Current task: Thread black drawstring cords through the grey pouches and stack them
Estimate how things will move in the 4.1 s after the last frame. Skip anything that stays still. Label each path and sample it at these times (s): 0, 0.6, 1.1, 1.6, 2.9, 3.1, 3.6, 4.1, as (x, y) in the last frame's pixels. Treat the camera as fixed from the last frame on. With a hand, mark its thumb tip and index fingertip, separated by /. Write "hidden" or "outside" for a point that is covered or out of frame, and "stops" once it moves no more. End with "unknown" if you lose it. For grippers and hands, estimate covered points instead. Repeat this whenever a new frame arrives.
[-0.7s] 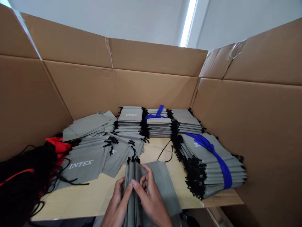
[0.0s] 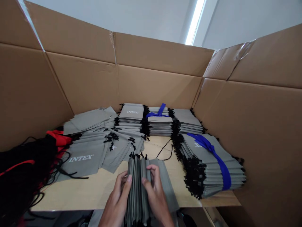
stack of grey drawstring pouches: (137, 190) (137, 190) (136, 191) (137, 190) (141, 191) stops
left hand: (129, 175)/(129, 174) (129, 176)/(128, 175) (133, 182)/(126, 175) (131, 181)/(124, 171) (131, 179)/(129, 172) (133, 179)/(130, 171) (135, 179)/(132, 171) (137, 179)/(134, 171)
right hand: (144, 178)/(146, 170) (140, 182)/(145, 178) (143, 185)/(138, 178) (148, 174)/(146, 179) (148, 178)/(146, 168) (146, 178)/(144, 176) (150, 177)/(147, 174) (145, 178)/(150, 171)

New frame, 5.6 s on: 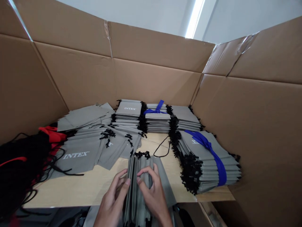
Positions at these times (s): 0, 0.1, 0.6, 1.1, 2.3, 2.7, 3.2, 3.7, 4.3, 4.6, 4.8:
stack of grey drawstring pouches: (139, 188) (140, 188) (142, 188) (139, 187) (143, 182) (142, 182) (136, 185) (132, 186) (138, 182) (136, 181) (123, 186)
left hand: (126, 176)/(127, 171) (131, 178)/(129, 171) (132, 180)/(134, 172) (134, 185)/(131, 169) unknown
right hand: (138, 178)/(137, 178) (136, 176)/(137, 179) (141, 175)/(140, 175) (142, 179)/(142, 176) (148, 173)/(149, 171) (145, 170)/(144, 169) (142, 172)/(136, 169) (137, 178)/(136, 172) (147, 173)/(144, 165) (145, 173)/(141, 163) (125, 183)/(119, 170)

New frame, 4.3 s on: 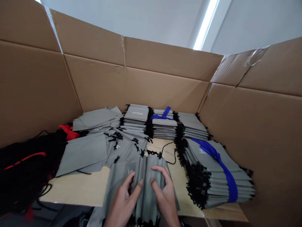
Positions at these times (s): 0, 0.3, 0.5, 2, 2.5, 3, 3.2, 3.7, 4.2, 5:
stack of grey drawstring pouches: (144, 188) (142, 186) (129, 190) (132, 185) (132, 185) (131, 184) (131, 184) (132, 182) (130, 184) (130, 185)
left hand: (142, 179)/(137, 173) (132, 181)/(127, 174) (124, 183)/(120, 175) (126, 183)/(125, 177) (134, 186)/(131, 180) (133, 187)/(130, 180) (129, 186)/(129, 177) (130, 183)/(129, 180) (125, 184)/(124, 176) (118, 183)/(116, 174)
right hand: (153, 179)/(151, 170) (152, 178)/(148, 168) (131, 187)/(126, 173) (134, 175)/(134, 169) (141, 169)/(137, 162) (142, 168)/(143, 157) (140, 169)/(143, 157) (139, 171)/(143, 157) (135, 173)/(142, 157) (135, 175)/(142, 157)

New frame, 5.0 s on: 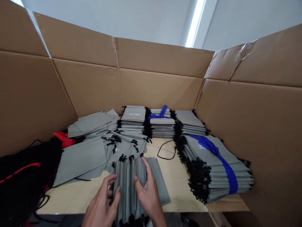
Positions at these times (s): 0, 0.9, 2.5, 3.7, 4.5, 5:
stack of grey drawstring pouches: (131, 188) (130, 186) (124, 189) (134, 169) (131, 169) (142, 182)
left hand: (118, 187)/(117, 178) (134, 193)/(137, 180) (103, 190)/(106, 184) (119, 183)/(114, 174) (120, 178)/(115, 170) (129, 188)/(124, 180)
right hand: (136, 177)/(142, 158) (139, 174)/(143, 159) (133, 180)/(127, 173) (154, 182)/(156, 164) (152, 174)/(154, 162) (155, 189)/(161, 174)

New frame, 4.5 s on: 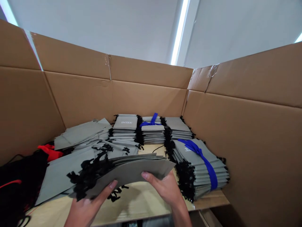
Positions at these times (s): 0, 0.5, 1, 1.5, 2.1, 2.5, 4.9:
stack of grey drawstring pouches: (124, 174) (134, 188) (134, 192) (134, 192) (132, 188) (130, 187) (133, 191)
left hand: (112, 185)/(107, 178) (121, 194)/(116, 188) (128, 196)/(123, 191) (125, 198)/(122, 190) (124, 194)/(120, 190) (123, 190)/(119, 177) (121, 188)/(116, 185)
right hand: (143, 176)/(145, 166) (146, 192)/(153, 178) (145, 197)/(153, 178) (145, 198)/(148, 181) (143, 191)/(147, 178) (147, 186)/(150, 174) (145, 191)/(149, 185)

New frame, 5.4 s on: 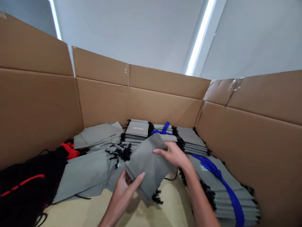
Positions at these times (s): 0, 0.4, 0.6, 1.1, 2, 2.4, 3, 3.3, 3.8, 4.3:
stack of grey drawstring pouches: (149, 165) (141, 126) (139, 124) (138, 128) (138, 129) (138, 130) (137, 127) stops
left hand: (145, 170)/(139, 162) (142, 126)/(140, 129) (140, 123)/(138, 127) (140, 131)/(139, 133) (139, 135)/(140, 131) (140, 136)/(140, 132) (140, 133)/(140, 131) (132, 132)/(132, 129) (101, 173)/(96, 173) (107, 170)/(108, 166)
right hand: (153, 150)/(153, 148) (140, 121)/(142, 116) (138, 120)/(138, 116) (137, 125)/(136, 121) (138, 125)/(136, 122) (138, 126)/(137, 124) (139, 120)/(138, 114) (151, 155)/(149, 150) (143, 194)/(139, 195) (143, 196)/(139, 199)

